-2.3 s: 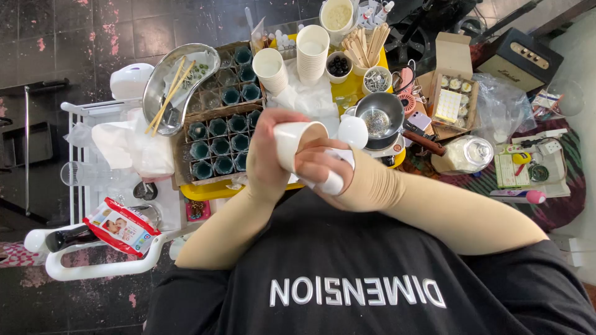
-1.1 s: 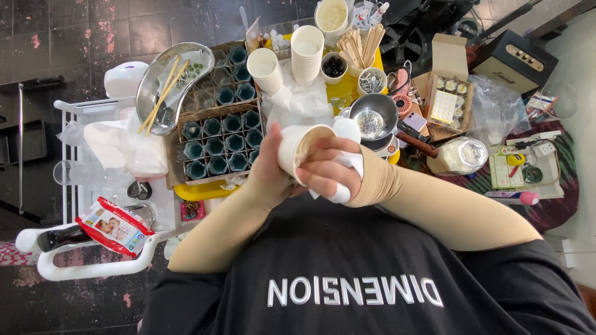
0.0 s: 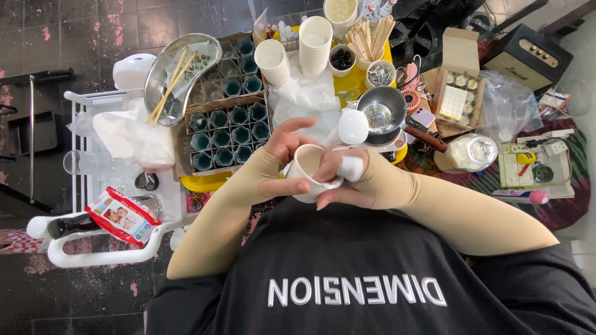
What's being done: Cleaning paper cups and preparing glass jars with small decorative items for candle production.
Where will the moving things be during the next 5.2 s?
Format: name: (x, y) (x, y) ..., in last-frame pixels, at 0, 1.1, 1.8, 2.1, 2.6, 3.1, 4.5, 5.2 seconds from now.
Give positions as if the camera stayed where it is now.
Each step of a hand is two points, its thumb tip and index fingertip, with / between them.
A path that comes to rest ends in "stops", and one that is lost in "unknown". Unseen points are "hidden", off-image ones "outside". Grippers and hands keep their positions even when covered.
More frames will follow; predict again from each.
white paper cup: (311, 173) (330, 152) (268, 49) (275, 60) (266, 53) stops
white paper cup: (316, 33) (316, 33) (316, 33) (316, 33) (327, 39) (333, 55) (312, 76) (309, 106)
crumpled white wipe: (337, 154) (314, 122) (397, 166) (424, 166) (401, 169) (373, 159) (383, 147) (373, 139)
left hand: (308, 189)/(313, 122) (326, 186)/(329, 185) (274, 72)/(277, 65) (289, 83)/(284, 67) (322, 67)/(324, 60) (325, 91)/(317, 81) (314, 124)/(300, 58) (314, 137)/(327, 100)
right hand: (324, 208)/(329, 185) (349, 150)/(334, 133) (409, 172)/(407, 147) (433, 167)/(436, 148) (409, 168)/(409, 152) (358, 169)/(364, 136) (388, 154)/(379, 114) (335, 156)/(322, 152)

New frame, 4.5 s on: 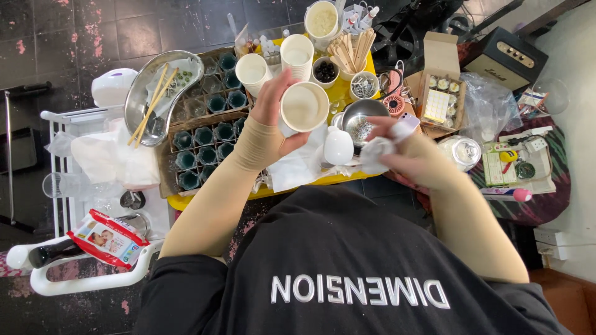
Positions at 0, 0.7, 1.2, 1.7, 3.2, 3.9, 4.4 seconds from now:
white paper cup: (304, 107) (309, 143) (299, 140) (292, 153) (278, 159) (284, 193) (299, 143)
crumpled white wipe: (375, 154) (366, 151) (333, 128) (343, 156) (327, 148) (318, 172) (295, 154)
left hand: (306, 135)/(289, 72) (307, 152)/(318, 113) (304, 159)/(298, 111) (282, 123)/(308, 129) (252, 148)/(296, 133) (272, 211)/(276, 188) (294, 170)/(301, 148)
right hand: (381, 161)/(370, 122) (329, 169)/(316, 167) (319, 161)/(316, 122) (316, 177)/(299, 170) (296, 192)/(292, 182) (307, 203)/(300, 182) (314, 172)/(296, 170)

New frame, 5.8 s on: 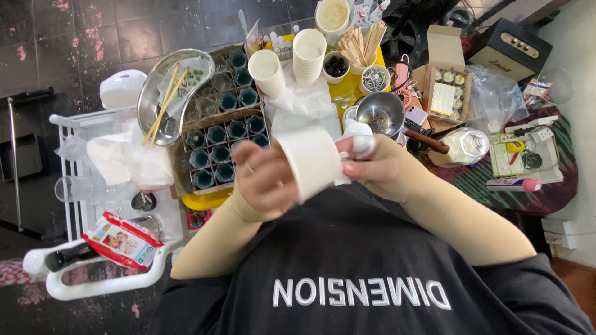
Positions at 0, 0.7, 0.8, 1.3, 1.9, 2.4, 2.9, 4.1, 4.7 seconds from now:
white paper cup: (308, 162) (257, 54) (266, 55) stops
white paper cup: (309, 45) (309, 45) (309, 45) (309, 45) (303, 38) (308, 86) (346, 95) (332, 86) (352, 98)
crumpled white wipe: (347, 154) (391, 180) (384, 177) (371, 179) (370, 182) (374, 160) hidden (374, 125) (416, 116)
left hand: (300, 186)/(298, 186) (276, 75)/(273, 52) (272, 64)/(278, 54) (311, 66)/(314, 54) (310, 73)/(297, 62) (325, 106)/(313, 66) (344, 113)/(353, 78) (327, 113)/(293, 56) (338, 135)/(328, 85)
right hand: (347, 163)/(331, 151) (409, 183)/(405, 167) (403, 182)/(399, 166) (389, 180)/(382, 167) (385, 184)/(380, 171) (348, 173)/(377, 130) (329, 162)/(347, 121) (356, 176)/(358, 116) (413, 127)/(420, 89)

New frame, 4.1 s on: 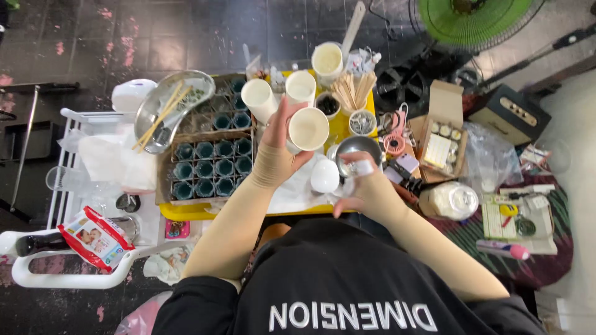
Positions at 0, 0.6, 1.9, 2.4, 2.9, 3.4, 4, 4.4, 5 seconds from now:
white paper cup: (307, 129) (314, 146) (288, 147) (294, 161) (288, 144) (289, 157) (302, 164) (305, 197) (316, 162)
crumpled white wipe: (358, 167) (392, 167) (332, 164) (340, 172) (343, 170) (345, 168) (322, 169) (334, 167) (335, 135)
left hand: (314, 150)/(283, 97) (316, 174)/(308, 127) (288, 148)/(303, 129) (296, 132)/(317, 147) (301, 171)/(295, 134) (282, 153)/(311, 133) (291, 157)/(312, 145) (306, 206)/(296, 192) (309, 179)/(311, 174)
right hand: (334, 214)/(344, 157) (388, 177)/(398, 143) (294, 198)/(291, 171) (303, 197)/(298, 176) (296, 212)/(289, 154) (321, 180)/(308, 179) (311, 191)/(309, 183) (326, 181)/(326, 164) (333, 174)/(330, 151)

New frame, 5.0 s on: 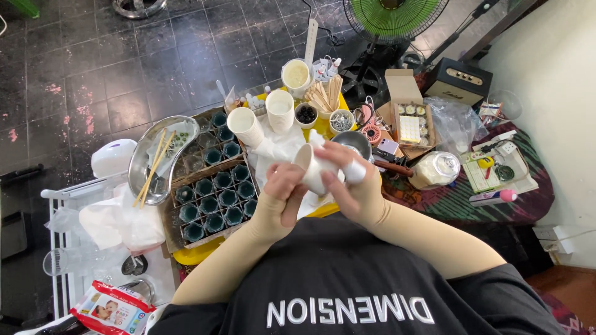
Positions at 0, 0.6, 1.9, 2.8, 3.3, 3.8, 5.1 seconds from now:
white paper cup: (315, 168) (331, 182) (241, 115) stops
white paper cup: (279, 103) (279, 103) (279, 103) (283, 102) (294, 129) (299, 138) (314, 149)
crumpled white wipe: (318, 140) hidden (374, 187) (364, 204) (344, 184) hidden (361, 151)
left hand: (305, 188)/(307, 183) (318, 210)/(334, 201) (248, 127)/(244, 125) (276, 118)/(281, 118) (299, 146)/(292, 139) (303, 156)/(296, 116) (321, 177)/(301, 132)
right hand: (326, 176)/(318, 156) (350, 158)/(325, 159) (392, 185)/(386, 183) (363, 197)/(358, 193) (323, 203)/(332, 155) (304, 197)/(316, 150) (354, 164)/(368, 136)

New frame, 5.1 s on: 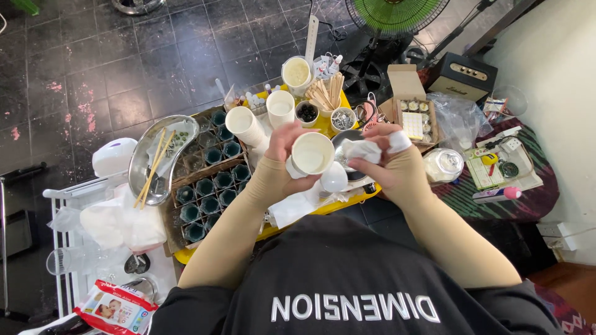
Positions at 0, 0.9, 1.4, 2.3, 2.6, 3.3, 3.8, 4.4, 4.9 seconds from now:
white paper cup: (311, 154) (290, 160) (295, 172) (295, 173) (303, 181) (316, 197) (318, 180) (324, 189) (337, 197)
crumpled white wipe: (360, 152) (311, 168) hidden hidden hidden hidden (339, 160) (331, 166) (352, 174)
left hand: (320, 179)/(299, 133) (290, 181)/(281, 151) (282, 191)/(279, 153) (292, 185)/(282, 157) (313, 200)/(302, 195) (317, 221)/(308, 175) (312, 196)/(311, 195) (312, 213)/(325, 211) (314, 202)/(325, 213)
right hand: (353, 165)/(367, 137) (318, 184)/(303, 161) (302, 216)/(291, 185) (305, 211)/(295, 188) (323, 202)/(311, 189) (330, 217)/(318, 197) (344, 178)/(336, 166) (336, 176)/(317, 160) (348, 175)/(324, 183)

